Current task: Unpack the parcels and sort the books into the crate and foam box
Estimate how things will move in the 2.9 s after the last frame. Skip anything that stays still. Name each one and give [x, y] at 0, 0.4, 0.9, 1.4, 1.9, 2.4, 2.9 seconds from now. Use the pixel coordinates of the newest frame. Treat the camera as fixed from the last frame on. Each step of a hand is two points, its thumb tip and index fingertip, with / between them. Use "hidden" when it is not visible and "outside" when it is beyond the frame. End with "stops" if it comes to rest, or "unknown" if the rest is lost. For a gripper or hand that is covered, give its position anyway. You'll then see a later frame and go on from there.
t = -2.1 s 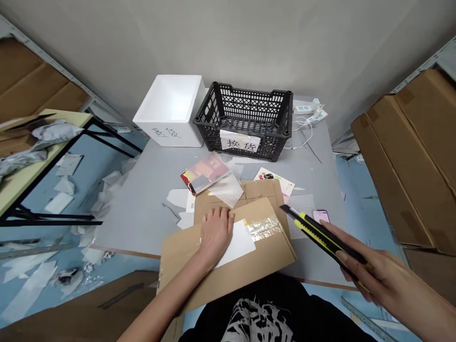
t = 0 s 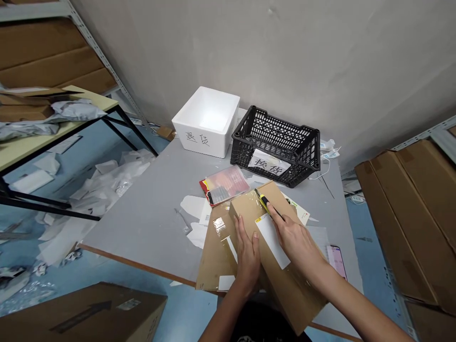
yellow and black utility knife: [266, 204] [269, 212] [271, 219] [278, 226] [288, 244] [316, 292] [331, 317]
taped cardboard box with a large white label: [279, 255] [280, 257] [280, 260] [282, 263] [288, 266] [291, 259] [291, 257]
left hand: [253, 233]/[239, 216] [252, 234]/[238, 217] [252, 237]/[238, 220] [254, 239]/[240, 220] [258, 240]/[243, 222] [259, 238]/[244, 219] [262, 238]/[246, 219]
right hand: [288, 230]/[270, 206] [295, 241]/[271, 212] [298, 247]/[272, 219] [306, 256]/[279, 226] [313, 273]/[287, 241] outside/[328, 301] outside/[340, 322]

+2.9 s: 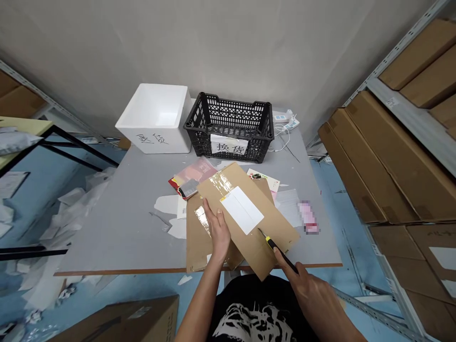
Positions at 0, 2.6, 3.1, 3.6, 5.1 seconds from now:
yellow and black utility knife: [277, 250] [257, 191] [278, 182] [264, 187] [274, 209]
taped cardboard box with a large white label: [249, 219] [215, 220] [213, 217] [212, 217] [213, 225]
left hand: [219, 210]/[204, 199] [170, 257]/[154, 259] [217, 192]/[211, 184] [216, 191]/[210, 185] [220, 196]/[212, 189]
right hand: [313, 286]/[278, 250] [260, 186]/[252, 185] [282, 188]/[275, 179] [277, 196]/[265, 185] [288, 223]/[277, 207]

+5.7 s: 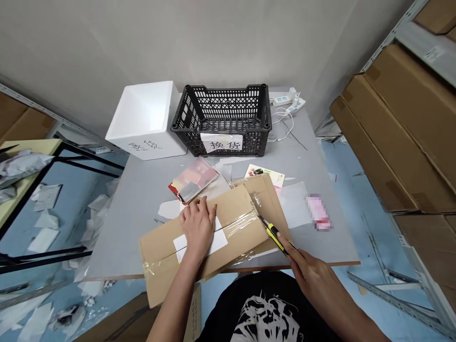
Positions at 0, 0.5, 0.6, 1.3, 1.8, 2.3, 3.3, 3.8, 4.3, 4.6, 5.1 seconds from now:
yellow and black utility knife: [275, 236] [310, 229] [300, 200] [247, 173] [255, 177] stops
taped cardboard box with a large white label: [204, 241] [202, 243] [201, 241] [204, 239] [202, 237] [200, 241] [203, 244] [202, 244] [192, 261] [177, 267] [186, 253]
left hand: [213, 206]/[205, 197] [211, 205]/[204, 197] [211, 206]/[204, 198] [211, 206]/[204, 197] [211, 222]/[202, 199] [203, 234]/[198, 208] [183, 230]/[200, 215] [168, 240]/[184, 217] [158, 239]/[168, 236] [142, 242]/[147, 243] [147, 242]/[153, 240]
right hand: [292, 259]/[279, 234] [320, 247]/[310, 221] [308, 218]/[305, 198] [249, 176]/[248, 173] [247, 218]/[251, 203] [242, 226]/[246, 208] [244, 228]/[248, 209] [243, 230]/[248, 210] unknown

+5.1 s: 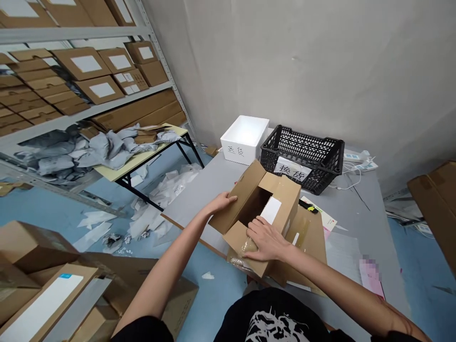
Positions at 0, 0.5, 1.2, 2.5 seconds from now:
taped cardboard box with a large white label: [258, 219] [261, 224] [271, 224] [275, 217]
left hand: [239, 198]/[236, 202] [232, 208]/[232, 209] [268, 185]/[270, 177] [260, 225]/[252, 218]
right hand: [241, 257]/[250, 241] [292, 256]/[293, 249] [305, 242]/[303, 229] [308, 231]/[306, 217]

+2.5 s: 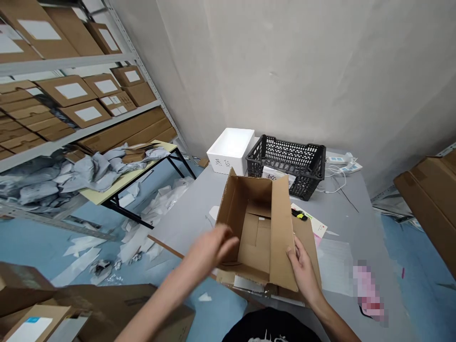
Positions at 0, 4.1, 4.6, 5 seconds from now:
taped cardboard box with a large white label: [256, 233] [259, 281] [263, 270] [268, 265]
left hand: [237, 245]/[231, 238] [219, 241]/[221, 237] [228, 226]/[233, 226] [237, 226]/[240, 228]
right hand: [288, 246]/[288, 230] [271, 215]/[271, 223] [270, 211]/[273, 215] [277, 207]/[282, 212]

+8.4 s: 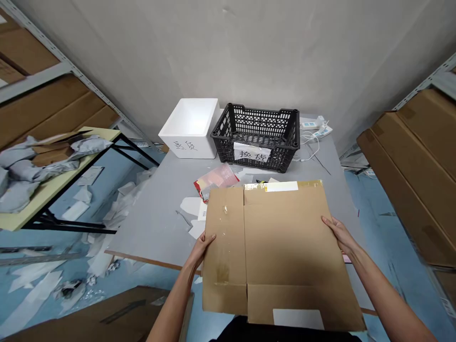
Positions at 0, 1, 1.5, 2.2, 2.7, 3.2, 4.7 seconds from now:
taped cardboard box with a large white label: [274, 252] [284, 244] [287, 241] [277, 277] [267, 275] [263, 280] outside
flattened brown cardboard: hidden [216, 240] [230, 237] [248, 234] [246, 236] [244, 238] outside
left hand: [217, 234]/[217, 231] [203, 236]/[203, 239] unknown

